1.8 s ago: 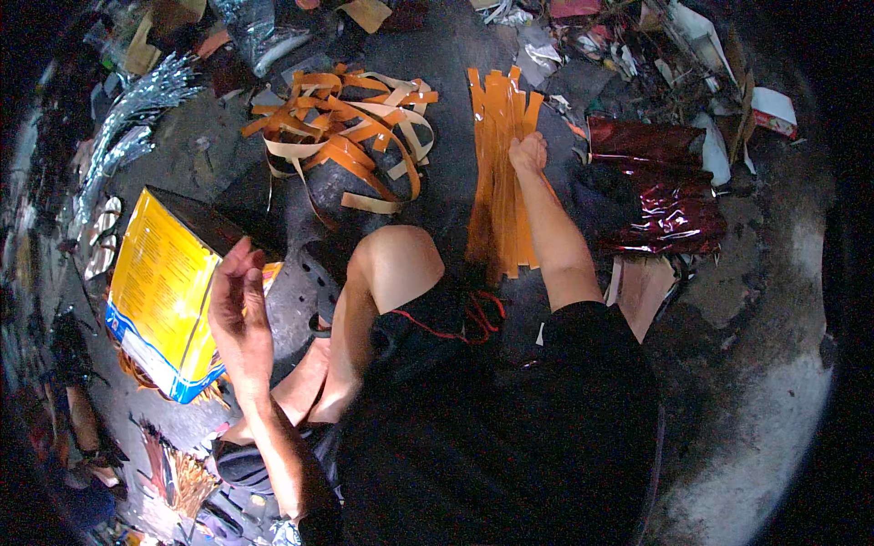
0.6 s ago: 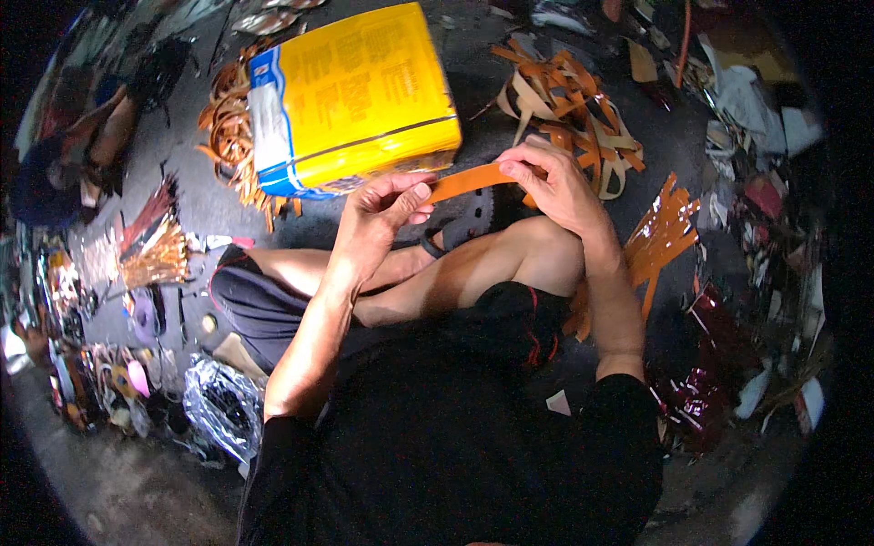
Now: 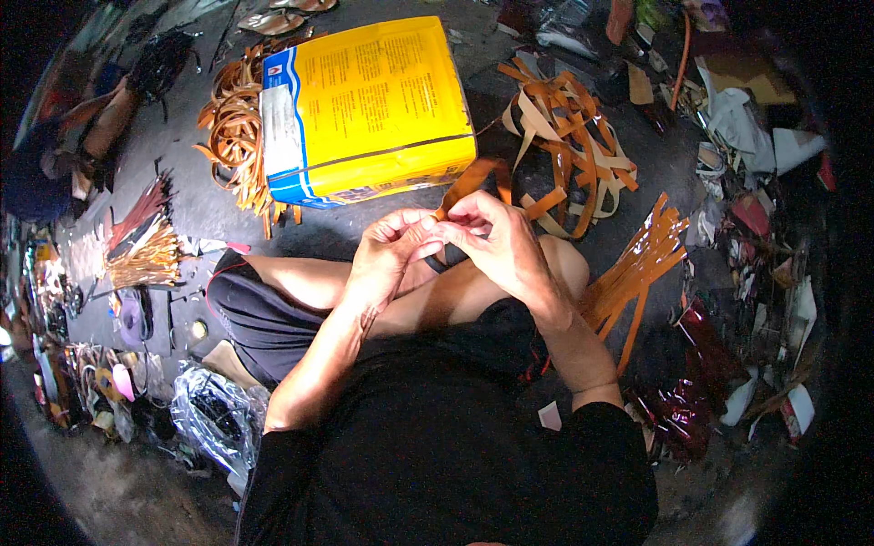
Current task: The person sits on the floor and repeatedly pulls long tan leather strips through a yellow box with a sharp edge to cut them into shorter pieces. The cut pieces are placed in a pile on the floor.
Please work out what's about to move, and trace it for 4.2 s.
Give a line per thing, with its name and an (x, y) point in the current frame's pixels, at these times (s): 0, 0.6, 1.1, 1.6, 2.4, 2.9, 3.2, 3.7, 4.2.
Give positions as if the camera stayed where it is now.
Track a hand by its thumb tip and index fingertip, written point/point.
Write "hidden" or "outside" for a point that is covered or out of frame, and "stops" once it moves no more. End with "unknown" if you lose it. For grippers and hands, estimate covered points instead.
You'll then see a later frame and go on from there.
orange and tan leather strip: (482, 168) (476, 200) (275, 239) (569, 111) (527, 151) stops
orange and tan leather strip: hidden hidden hidden hidden (611, 280) (518, 181) (513, 184) (472, 205) (336, 244)
left hand: (427, 222)/(436, 218) (244, 241)/(240, 246) (205, 226)/(203, 232) (636, 53)/(622, 44) (504, 153)/(506, 138) (496, 153)/(518, 176) (495, 189)/(503, 187) (422, 223)/(421, 225) (282, 226)/(278, 225)
right hand: (446, 228)/(457, 217) (673, 191)/(664, 186) (710, 176)/(697, 170) (602, 175)/(591, 145) (645, 255)/(653, 263) (621, 201)/(614, 193) (587, 175)/(590, 164) (562, 183)/(548, 184) (681, 167)/(663, 159)

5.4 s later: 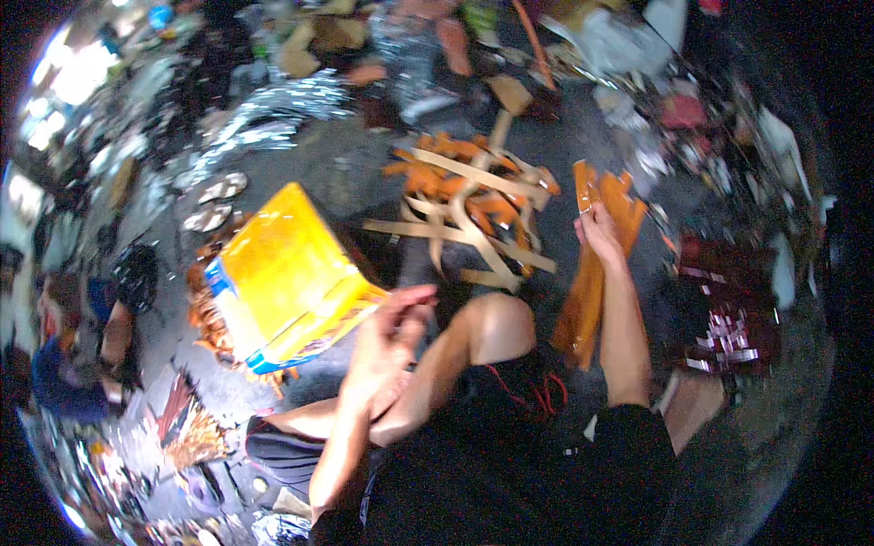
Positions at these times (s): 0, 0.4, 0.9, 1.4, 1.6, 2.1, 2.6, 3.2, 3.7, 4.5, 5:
orange and tan leather strip: (587, 239) (460, 263) (445, 238) (355, 368) (345, 382) (496, 167) hidden hidden hidden hidden hidden
orange and tan leather strip: hidden hidden hidden hidden hidden hidden (613, 264) (464, 256) (465, 247) (362, 341) (516, 182)
left hand: (421, 311)/(422, 291) (418, 282)/(425, 273) (418, 302)/(424, 297) (242, 420)/(238, 421) (258, 377)/(257, 377) (357, 198)/(351, 170) (393, 297)/(398, 282) (422, 277)/(426, 273) (446, 289)/(447, 280) (286, 303)/(288, 293) (389, 254)/(384, 227)
right hand: (578, 208)/(578, 212) (485, 245)/(484, 237) (428, 307)/(435, 296) (619, 176)/(608, 175) (603, 138)/(583, 142) (618, 197)/(622, 203) (607, 236)/(610, 238) (497, 240)/(495, 216) (457, 290)/(464, 279) (569, 132)/(548, 132) (614, 241)/(623, 240)

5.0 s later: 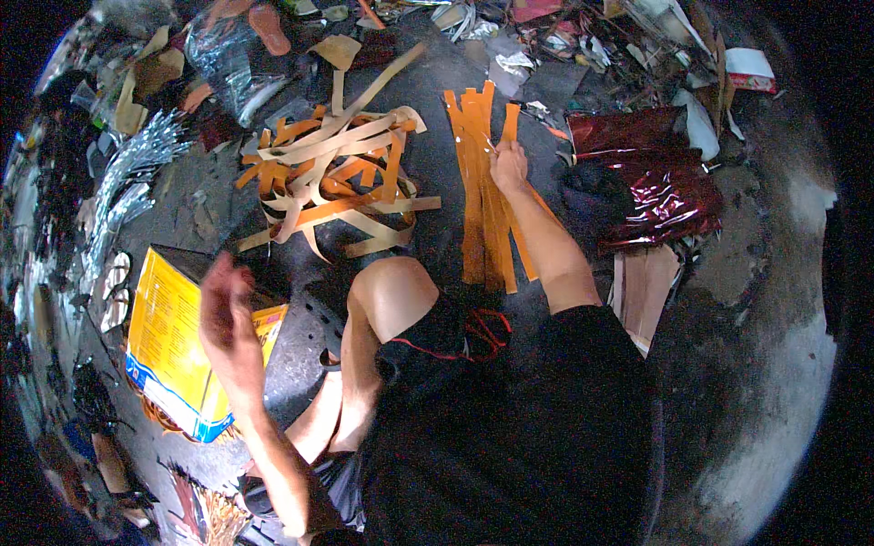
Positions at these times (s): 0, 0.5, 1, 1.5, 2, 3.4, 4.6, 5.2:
orange and tan leather strip: (511, 171) (318, 216) (303, 257) (287, 315) (289, 465) hidden hidden hidden
left hand: (237, 282)/(224, 256) (289, 246)/(295, 231) (286, 275)/(261, 241) (259, 350)/(257, 350) (192, 498)/(186, 490) (174, 411)/(180, 409) (180, 411)/(186, 408) (190, 419)/(197, 415)
right hand: (493, 152)/(502, 147) (352, 194)/(350, 190) (296, 263)/(297, 260) (304, 278)/(300, 283) (420, 116)/(424, 120) (173, 401)/(166, 399) (181, 412)/(173, 408) (182, 404)/(171, 405)

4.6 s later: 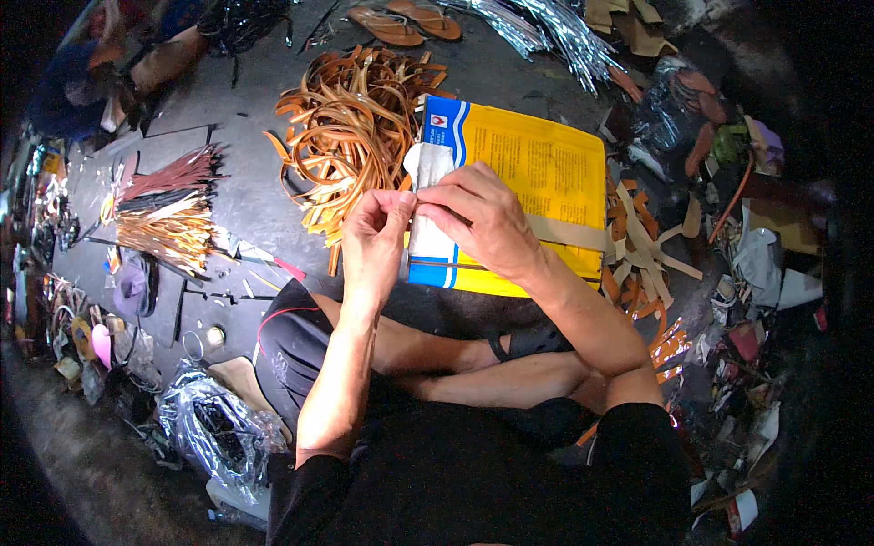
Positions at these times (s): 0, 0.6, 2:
orange and tan leather strip: (544, 228) (538, 220) (398, 196)
left hand: (408, 197)/(411, 203) (369, 195)/(377, 203) (322, 195)/(333, 199)

